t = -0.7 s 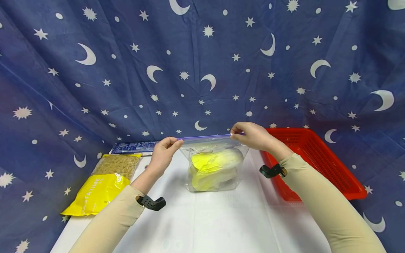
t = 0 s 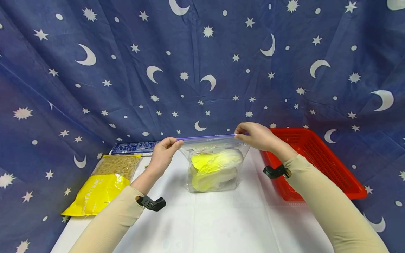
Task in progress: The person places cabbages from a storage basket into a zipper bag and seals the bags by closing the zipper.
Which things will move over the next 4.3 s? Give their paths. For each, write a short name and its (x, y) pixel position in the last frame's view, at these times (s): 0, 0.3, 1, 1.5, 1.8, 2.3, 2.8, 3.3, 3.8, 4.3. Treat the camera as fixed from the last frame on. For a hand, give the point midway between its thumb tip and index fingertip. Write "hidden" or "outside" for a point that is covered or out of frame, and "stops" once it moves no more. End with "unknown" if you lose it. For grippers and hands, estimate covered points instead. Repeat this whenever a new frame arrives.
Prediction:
clear zipper bag with cabbages: (213, 164) (214, 164) (214, 164) (214, 163) (214, 164) (213, 164) (212, 161) (211, 146) (206, 147) (207, 160)
left hand: (181, 143) (181, 143) (181, 143) (180, 144) (180, 143) (179, 144) (177, 138) (177, 125) (172, 137) (174, 170)
right hand: (235, 138) (237, 137) (242, 138) (244, 138) (246, 137) (248, 137) (244, 132) (242, 121) (238, 136) (242, 166)

